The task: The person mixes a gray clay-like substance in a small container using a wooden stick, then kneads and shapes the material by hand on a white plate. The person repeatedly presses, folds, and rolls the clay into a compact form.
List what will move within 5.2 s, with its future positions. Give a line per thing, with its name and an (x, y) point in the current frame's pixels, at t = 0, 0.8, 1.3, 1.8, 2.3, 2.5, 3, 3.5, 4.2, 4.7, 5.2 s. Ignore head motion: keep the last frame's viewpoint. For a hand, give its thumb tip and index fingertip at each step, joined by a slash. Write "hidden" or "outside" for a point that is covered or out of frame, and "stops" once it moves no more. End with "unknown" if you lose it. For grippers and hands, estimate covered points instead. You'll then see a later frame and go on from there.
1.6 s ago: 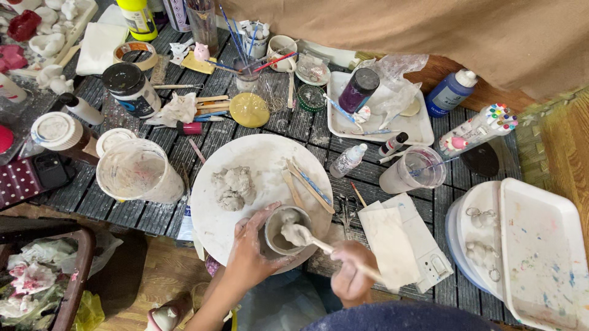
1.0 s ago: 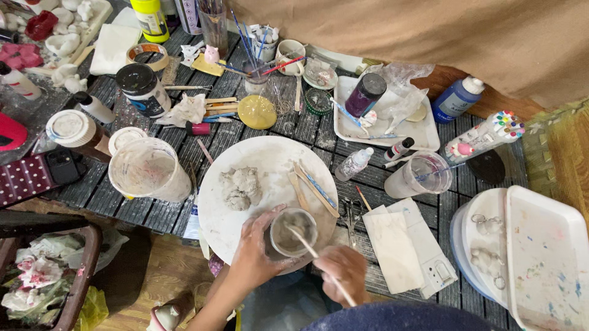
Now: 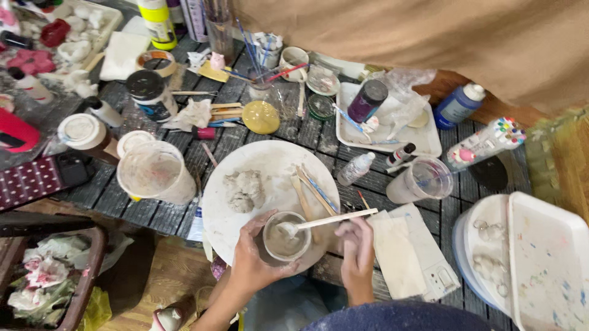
small ceramic bowl of gray slip: (286, 236) (264, 146) (258, 159) stops
long white stirring spoon: (327, 221) (300, 129) (292, 131) stops
large lump of gray clay: (244, 190) (244, 190) (259, 208) (261, 204) (286, 222) (293, 224) (276, 235) (295, 207) (311, 247) (308, 228) (300, 248)
left hand: (301, 262)/(265, 224) (274, 166)/(248, 120) (272, 225)/(261, 185) (269, 208)/(262, 200) (278, 235)/(273, 208) (296, 242)/(284, 215) (277, 227)/(275, 238) (264, 229)/(285, 209) (330, 252)/(310, 250) (292, 255)/(290, 233) (326, 261)/(319, 228)
right hand: (348, 235)/(351, 218) (320, 241)/(323, 230) (315, 242)/(312, 231) (310, 246)/(313, 243) (316, 218)/(314, 215) (316, 226)/(311, 208) (282, 217)/(290, 230) (313, 232)/(324, 197) (325, 227)/(323, 233) (319, 257)/(336, 204) (316, 239)/(317, 228)

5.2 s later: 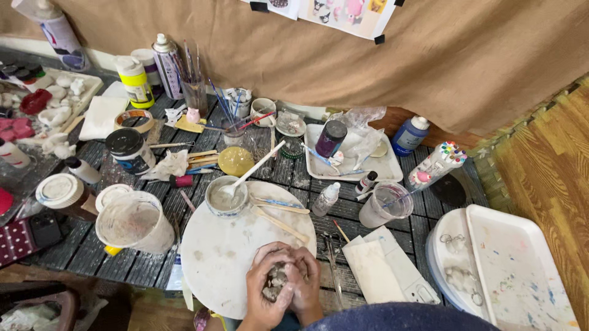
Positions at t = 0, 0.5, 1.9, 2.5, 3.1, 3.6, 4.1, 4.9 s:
large lump of gray clay: (276, 280) (278, 276) (299, 273) (284, 270) (262, 273) (260, 272) (258, 270) (288, 275)
left hand: (296, 285)/(288, 255) (274, 283)/(271, 252) (296, 283)/(281, 249) (288, 281)/(270, 251) (245, 267)/(246, 269) (268, 266)/(261, 262) (240, 266)/(241, 268) (292, 261)/(289, 262)
right hand: (290, 269)/(292, 259) (287, 277)/(296, 257) (314, 259)/(303, 260) (282, 284)/(284, 250) (259, 270)/(269, 259) (276, 253)/(270, 255) (262, 260)/(272, 245) (293, 264)/(280, 259)

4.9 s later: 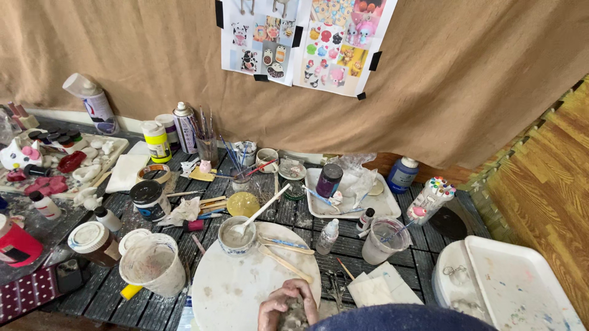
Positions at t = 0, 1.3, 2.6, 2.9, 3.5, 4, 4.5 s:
large lump of gray clay: (294, 316) (271, 312) (290, 298) (296, 303) (275, 306) (274, 316) (270, 286)
left hand: (298, 303)/(294, 303) (243, 293)/(266, 299) (293, 308)/(286, 274) (285, 309)/(292, 286) (265, 300)/(275, 283) (286, 307)/(279, 304) (267, 294)/(262, 280)
right hand: (298, 302)/(286, 299) (278, 296)/(281, 293) (290, 314)/(289, 279) (290, 310)/(286, 294) (274, 301)/(289, 291) (290, 312)/(287, 315) (291, 270)/(294, 254)

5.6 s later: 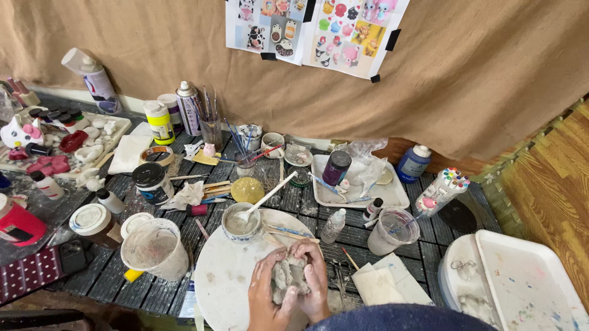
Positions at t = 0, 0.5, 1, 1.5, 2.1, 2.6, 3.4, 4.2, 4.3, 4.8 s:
large lump of gray clay: (289, 276) (284, 278) (286, 291) (278, 275) (294, 296) (304, 317) (272, 290) (266, 286) (267, 285) (263, 288)
left hand: (295, 283)/(277, 253) (300, 285)/(285, 257) (293, 278)/(287, 279) (255, 276)/(271, 273) (296, 291)/(288, 278) (303, 310)/(305, 299) (277, 283)/(270, 290) (274, 291)/(263, 267) (273, 287)/(264, 265) (256, 293)/(255, 266)
right hand: (308, 268)/(297, 255) (295, 272)/(292, 272) (304, 272)/(305, 292) (314, 278)/(325, 251) (322, 286)/(287, 259) (309, 291)/(307, 295) (295, 296)/(293, 270) (271, 290)/(271, 271) (268, 289)/(271, 269) (274, 286)/(268, 272)

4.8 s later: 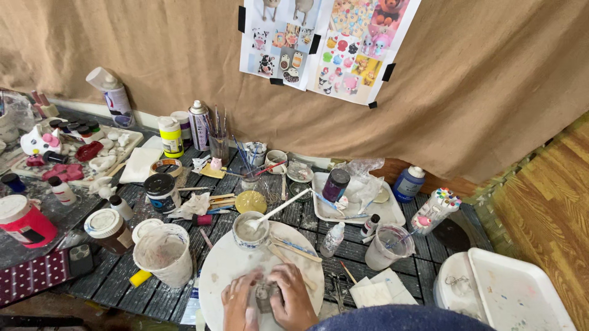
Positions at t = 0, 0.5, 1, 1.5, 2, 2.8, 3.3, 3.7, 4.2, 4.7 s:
large lump of gray clay: (264, 293) (257, 279) (267, 294) (257, 288) (264, 288) stops
left hand: (257, 298)/(257, 272) (230, 303)/(243, 271) (214, 320)/(230, 286) (206, 320)/(224, 284) (206, 318)/(222, 287) (216, 313)/(229, 288) (266, 307)/(254, 276) (271, 306)/(263, 266) (268, 295)/(261, 271) (268, 295)/(258, 271)
right hand: (274, 292)/(270, 278) (246, 274)/(257, 275) (261, 287)/(263, 276) (242, 292)/(256, 286) (248, 300)/(258, 270) (248, 278)/(260, 280) (273, 295)/(278, 272) (270, 295)/(277, 273) (274, 284)/(274, 269) (276, 283)/(272, 267)

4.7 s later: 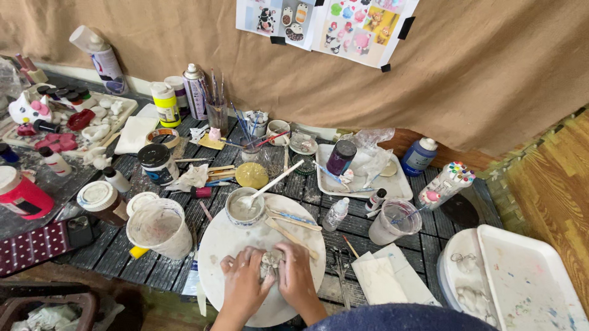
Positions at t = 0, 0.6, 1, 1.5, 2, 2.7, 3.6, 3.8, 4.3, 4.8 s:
large lump of gray clay: (270, 263) (282, 261) (272, 279) (245, 275) (242, 264) (262, 274) (269, 293) (236, 283) (217, 266) (226, 271)
small piece of gray clay: hidden hidden hidden hidden hidden hidden hidden (286, 262) (303, 269) (314, 278)
left hand: (274, 273)/(264, 249) (290, 270)/(278, 253) (273, 301)/(264, 254) (244, 276)/(237, 252) (243, 276)/(228, 250) (246, 278)/(232, 254) (278, 308)/(260, 262) (250, 297)/(231, 256) (235, 280)/(204, 242) (235, 282)/(216, 251)
right hand: (282, 261)/(278, 246) (300, 255)/(295, 252) (269, 289)/(272, 259) (242, 290)/(246, 266) (238, 266)/(252, 266) (254, 285)/(259, 268) (295, 248)/(285, 259) (289, 255)/(283, 250) (315, 258)/(307, 241) (321, 259)/(315, 260)

